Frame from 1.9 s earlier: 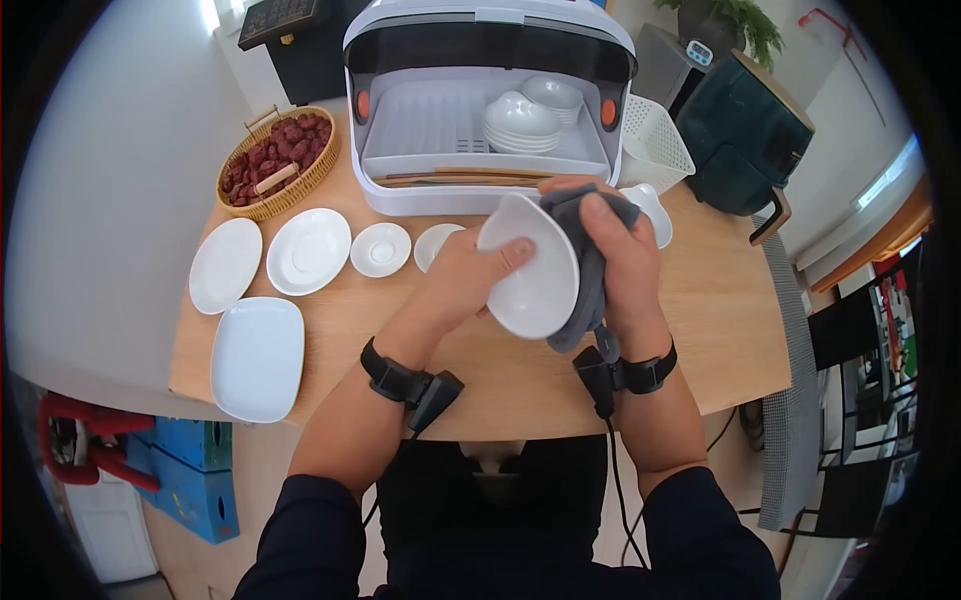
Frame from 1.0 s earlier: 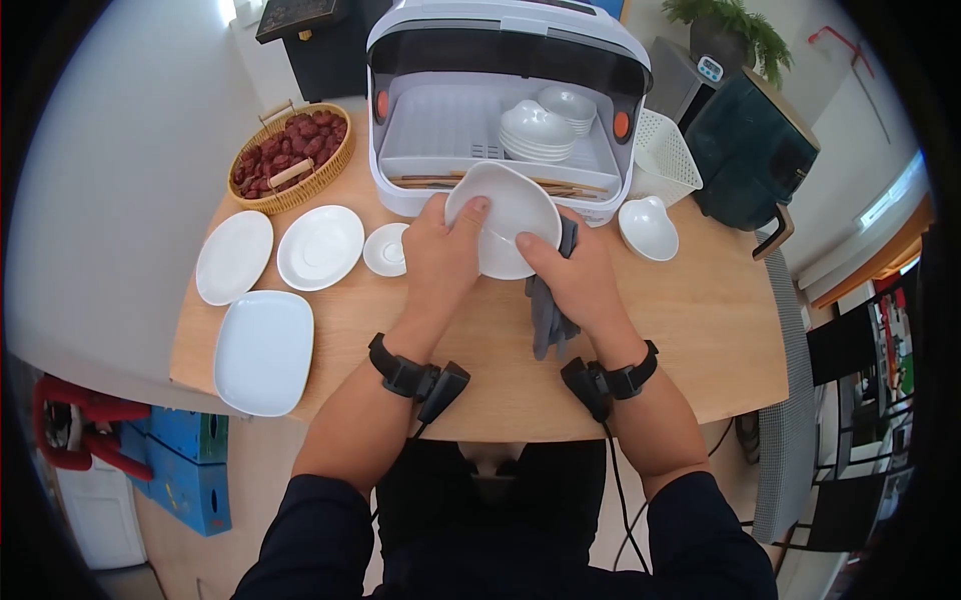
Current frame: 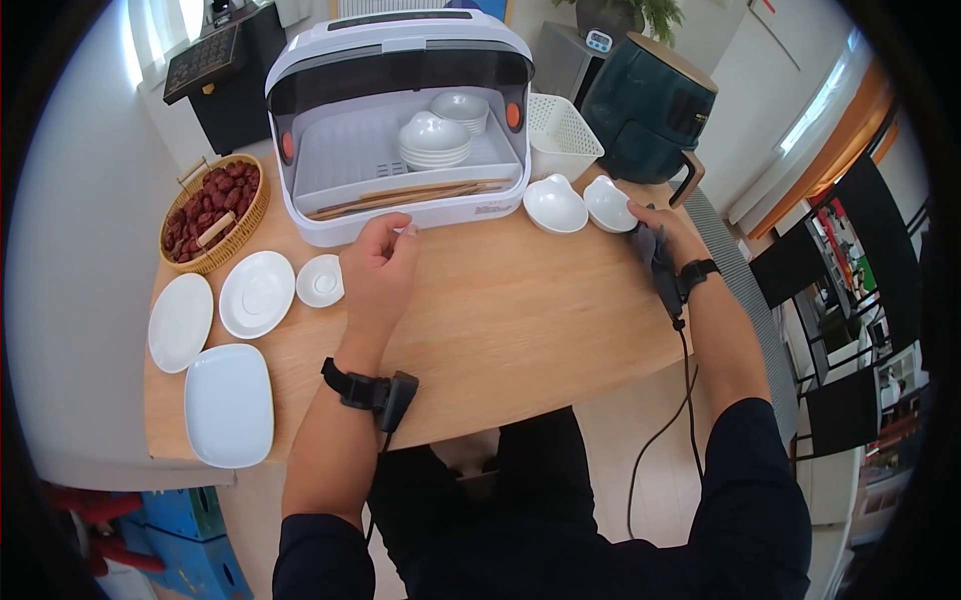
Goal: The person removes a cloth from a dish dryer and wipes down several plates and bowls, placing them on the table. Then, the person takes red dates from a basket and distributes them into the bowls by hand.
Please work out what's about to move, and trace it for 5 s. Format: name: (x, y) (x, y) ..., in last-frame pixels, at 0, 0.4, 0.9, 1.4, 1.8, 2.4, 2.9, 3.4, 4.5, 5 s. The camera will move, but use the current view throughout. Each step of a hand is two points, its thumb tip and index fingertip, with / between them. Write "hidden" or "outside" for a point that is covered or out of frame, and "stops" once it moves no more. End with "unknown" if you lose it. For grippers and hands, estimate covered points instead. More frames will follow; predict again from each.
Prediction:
gray cloth: (650, 247) (551, 202) (484, 180) (449, 274) (417, 272) (443, 293) (490, 234) (437, 267) (464, 258) (469, 223)
white bowl with tab handle: (432, 132) (432, 132) (418, 134) (373, 222) (415, 233) (433, 244) (438, 240) (394, 233) (411, 216) (381, 218)
left hand: (410, 230)/(409, 224) (404, 227)/(402, 224) (404, 228)/(403, 225) (320, 204)/(368, 182) (369, 214)/(409, 204) (386, 221)/(432, 220) (376, 211)/(416, 204) (405, 222)/(411, 218) (391, 216)/(377, 195) (327, 206)/(373, 180)
right hand: (634, 206)/(634, 218) (517, 168)/(516, 147) (445, 151)/(448, 139) (423, 275)/(419, 239) (428, 267)/(415, 239) (451, 288)/(436, 277) (485, 198)/(466, 184) (446, 225)/(419, 221) (450, 220)/(444, 213) (459, 224)/(455, 200)

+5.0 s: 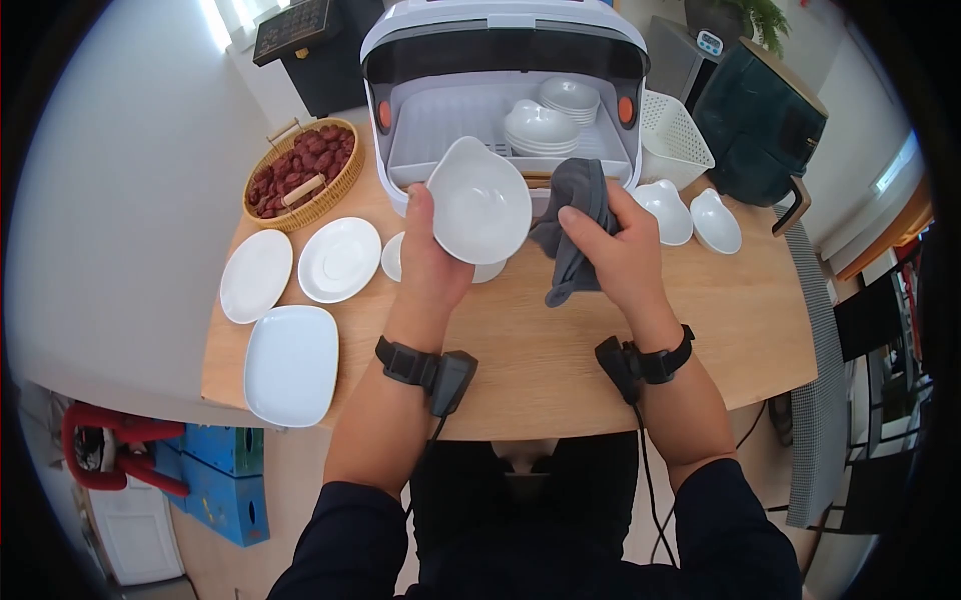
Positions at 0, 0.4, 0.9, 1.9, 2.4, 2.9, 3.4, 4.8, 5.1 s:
gray cloth: (574, 222) (516, 275) (546, 237) (561, 276) (652, 305) (789, 303) (785, 274) (558, 216) (491, 244)
white bowl with tab handle: (479, 202) (525, 222) (538, 270) (490, 214) (622, 228) (776, 247) (761, 237) stops
white bowl with tab handle: (541, 124) (541, 124) (541, 124) (541, 124) (541, 124) (541, 124) (541, 124) (508, 204) (496, 204)
left hand: (421, 183)/(474, 161) (481, 198)/(522, 187) (490, 202)/(556, 211) (426, 192)/(474, 167) (487, 217)/(513, 170) (507, 218)/(523, 194) (487, 206)/(503, 192) (446, 181)/(502, 172) (452, 186)/(498, 185)
right hand: (562, 222)/(561, 195) (526, 288)/(518, 258) (564, 240)/(559, 218) (540, 231)/(537, 236) (651, 254)/(638, 237) (791, 268)/(789, 269) (783, 237)/(782, 238) (541, 205)/(551, 184) (509, 268)/(504, 249)

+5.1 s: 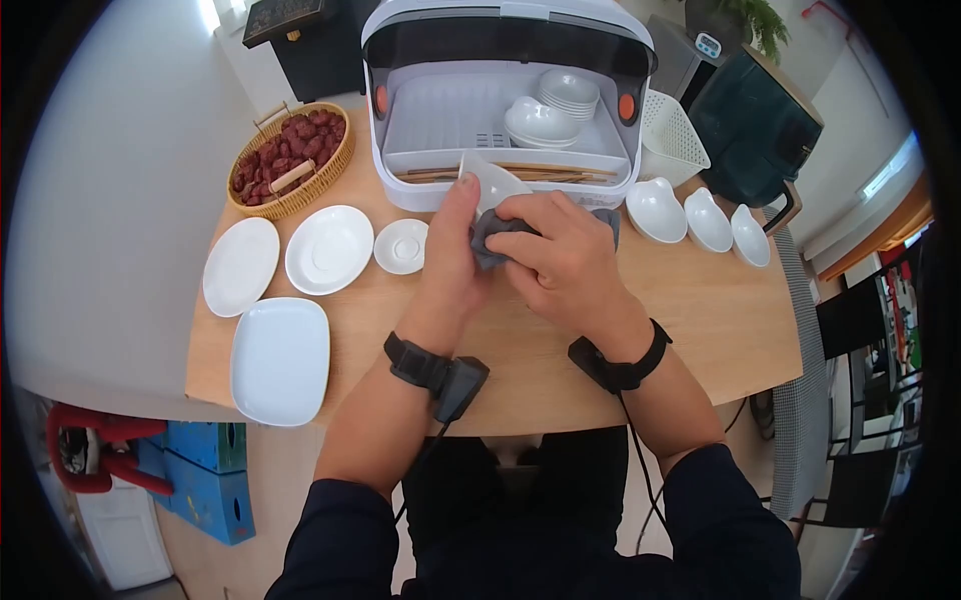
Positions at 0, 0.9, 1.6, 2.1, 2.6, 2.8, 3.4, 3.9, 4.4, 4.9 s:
gray cloth: (499, 237) (547, 219) (588, 245) (593, 243) (584, 247) (595, 246) (553, 265) (564, 262) (542, 238) (529, 242)
white bowl with tab handle: (493, 195) (538, 247) (526, 223) (549, 253) (546, 263) (550, 263) (499, 202) (506, 214) (533, 256) (521, 230)
left hand: (458, 175)/(502, 176) (526, 206)/(551, 193) (470, 181)/(519, 174) (529, 211)/(521, 229) (539, 222)/(537, 237) (539, 221)/(525, 240) (468, 178)/(450, 195) (442, 177)/(505, 163) (510, 197)/(549, 195) (484, 184)/(531, 185)
right hand: (516, 262)/(512, 243) (564, 234)/(558, 230) (593, 187)/(576, 173) (580, 189)/(547, 193) (593, 212)/(550, 187) (598, 191)/(549, 188) (556, 200)/(533, 199) (551, 214)/(542, 205) (537, 242)/(540, 213) (545, 270)/(534, 260)

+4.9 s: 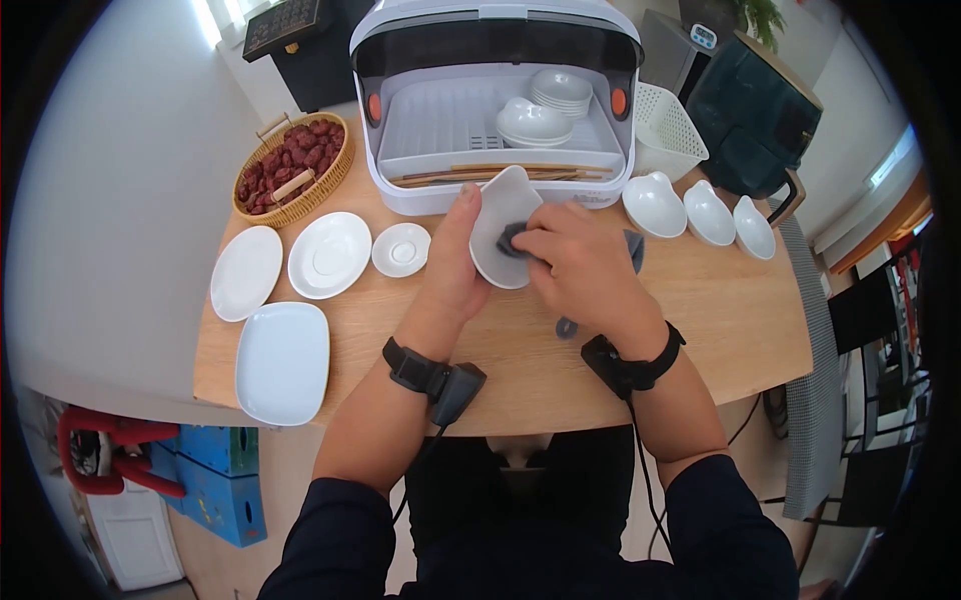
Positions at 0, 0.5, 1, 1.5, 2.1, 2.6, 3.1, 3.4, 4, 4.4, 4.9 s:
gray cloth: (517, 240) (522, 279) (525, 274) (664, 303) (772, 356) (737, 307) (590, 182) (593, 183) (561, 236) (538, 247) (542, 271)
white bowl with tab handle: (506, 228) (522, 238) (521, 232) (560, 237) (794, 290) (789, 277) stops
white bowl with tab handle: (533, 122) (533, 122) (533, 122) (533, 122) (533, 122) (533, 122) (521, 120) (524, 111) (520, 218) (519, 225) (531, 238)
left hand: (468, 184)/(518, 184) (491, 197)/(526, 192) (487, 196)/(529, 195) (474, 188)/(550, 190) (537, 235)/(565, 229) (499, 211)/(526, 202) (470, 197)/(494, 191) (470, 193)/(494, 191) (476, 186)/(522, 174) (503, 203)/(525, 183) (504, 209)/(542, 205)
right hand: (533, 268)/(522, 258) (527, 281)/(516, 263) (524, 273)/(513, 245) (570, 307)/(571, 288) (781, 317)/(788, 301) (719, 248)/(724, 238) (544, 152)/(538, 139) (546, 145)/(545, 130) (552, 199)/(566, 183) (526, 249)/(530, 216) (536, 254)/(531, 229)

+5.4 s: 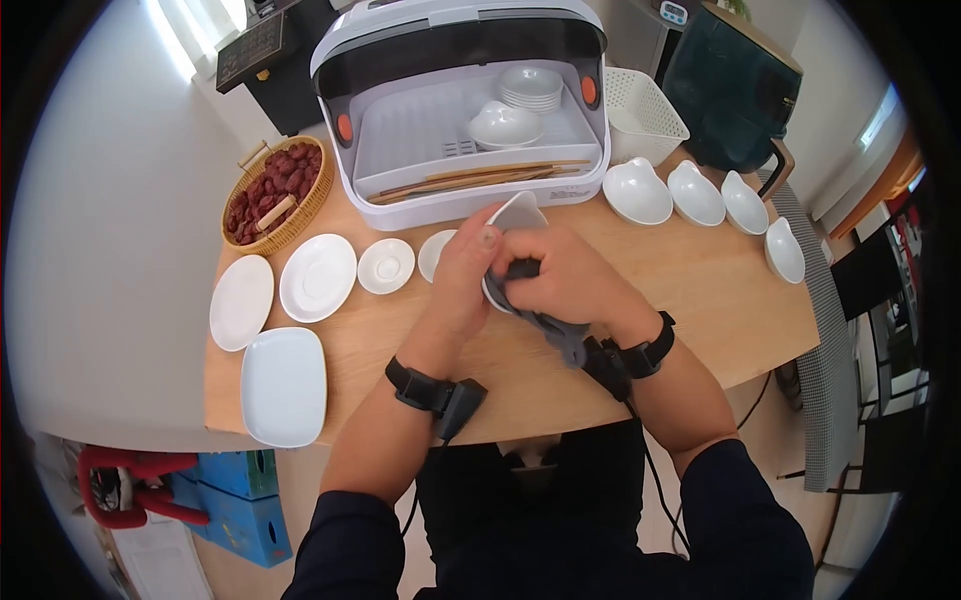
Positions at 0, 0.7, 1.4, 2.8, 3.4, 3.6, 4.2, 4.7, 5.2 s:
gray cloth: (533, 300) (565, 221) (552, 248) (536, 233) (511, 243) (516, 236) (521, 224) (616, 264) (523, 287)
white bowl with tab handle: (514, 237) (522, 250) (511, 253) (477, 231) (494, 246) (514, 266) (511, 254) (505, 255) (494, 237)
left hand: (491, 226)/(509, 197) (490, 216)/(504, 225) (492, 218)/(476, 246) (413, 194)/(479, 178) (445, 200)/(502, 196) (472, 212)/(525, 213) (467, 204)/(519, 204) (467, 209)/(515, 210) (458, 207)/(498, 199)
right hand: (520, 287)/(509, 276) (557, 194)/(530, 179) (546, 198)/(506, 182) (535, 201)/(528, 183) (522, 258)/(520, 250) (522, 247)/(523, 235) (530, 245)/(522, 233) (522, 277)/(514, 270) (521, 294)/(509, 286)

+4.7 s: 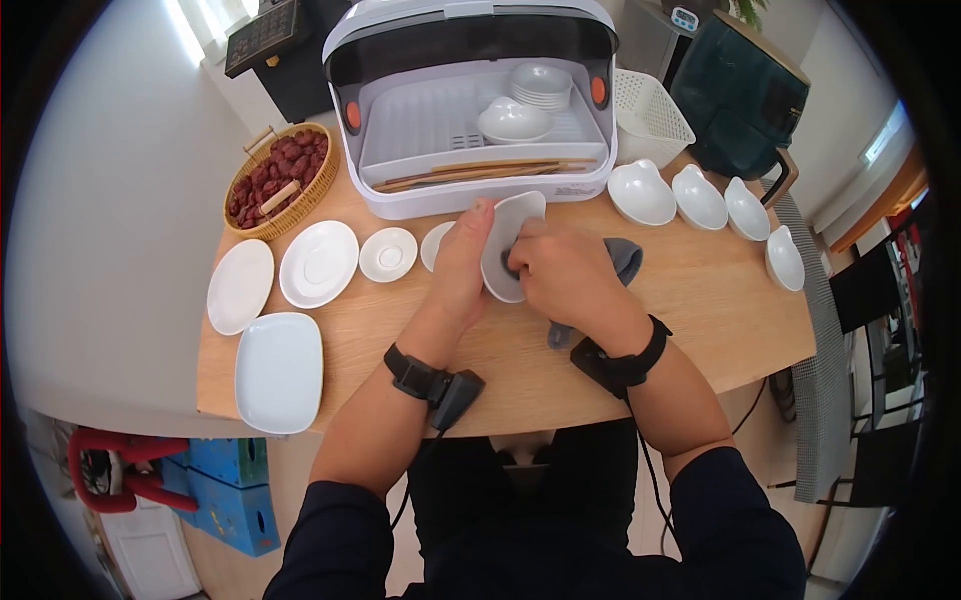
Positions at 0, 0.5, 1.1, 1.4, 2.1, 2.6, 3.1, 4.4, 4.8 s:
gray cloth: (619, 261) (526, 279) (620, 255) (707, 335) (766, 357) (645, 223) (572, 171) (495, 216) (495, 273)
white bowl with tab handle: (509, 246) (499, 228) (494, 214) (693, 262) (749, 266) hidden hidden (743, 259) (743, 259)
white bowl with tab handle: (514, 122) (514, 122) (514, 122) (514, 122) (514, 122) (514, 122) (502, 125) (487, 222) (494, 212)
left hand: (474, 198)/(521, 203) (464, 196)/(504, 191) (426, 184)/(492, 171) (510, 219)/(541, 214) (520, 234)/(542, 228) (481, 209)/(497, 205) (472, 203)/(490, 203) (446, 195)/(503, 183) (441, 197)/(497, 189)
right hand: (525, 270)/(517, 263) (523, 286)/(512, 277) (529, 287)/(514, 269) (692, 308)/(695, 296) (769, 308)/(767, 292) (588, 153)/(593, 147) (524, 126)/(524, 118) (508, 223)/(502, 208) (503, 266)/(492, 254)

